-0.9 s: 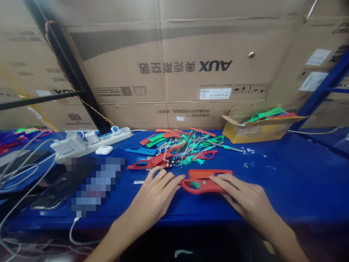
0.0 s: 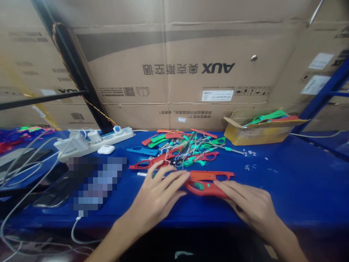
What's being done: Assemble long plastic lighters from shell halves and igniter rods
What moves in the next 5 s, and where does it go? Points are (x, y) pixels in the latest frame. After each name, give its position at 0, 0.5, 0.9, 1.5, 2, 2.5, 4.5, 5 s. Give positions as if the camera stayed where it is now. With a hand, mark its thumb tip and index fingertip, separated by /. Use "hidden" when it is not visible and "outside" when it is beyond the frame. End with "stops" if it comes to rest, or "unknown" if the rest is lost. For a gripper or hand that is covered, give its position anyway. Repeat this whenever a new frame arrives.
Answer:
red long lighter with metal rod: (203, 188) (199, 187) (198, 188) (198, 191) (198, 193) (198, 193) hidden hidden
small green plastic collar: hidden (154, 178) (157, 180) (176, 187) (179, 190) (183, 189) hidden hidden
left hand: (180, 188)/(187, 174) (158, 183)/(160, 174) (158, 183)/(162, 179) (178, 186)/(180, 183) (181, 192)/(180, 185) (182, 189)/(187, 184) unknown
right hand: (229, 191)/(216, 185) (229, 191)/(215, 183) (228, 192)/(215, 184) (225, 196)/(215, 188) stops

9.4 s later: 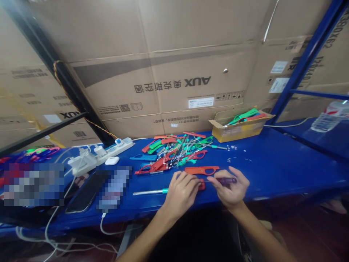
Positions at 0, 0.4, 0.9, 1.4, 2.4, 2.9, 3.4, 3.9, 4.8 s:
small screwdriver with dark purple handle: (224, 180) (225, 181) (223, 180) (210, 171) (210, 172) (210, 172) (210, 172) (210, 171) (210, 168)
left hand: (200, 183)/(201, 183) (207, 193)/(208, 185) (208, 194)/(208, 185) (203, 189)/(206, 182) (203, 188)/(205, 181) (203, 188)/(204, 181) (203, 188)/(204, 181) (202, 188)/(203, 183) (197, 192)/(199, 185)
right hand: (209, 177)/(225, 172) (215, 179)/(222, 178) (213, 177)/(218, 177) (206, 168)/(205, 153) (207, 171)/(213, 159) (207, 170)/(212, 158) (207, 169)/(212, 158) (206, 171)/(208, 159) (207, 169)/(209, 156)

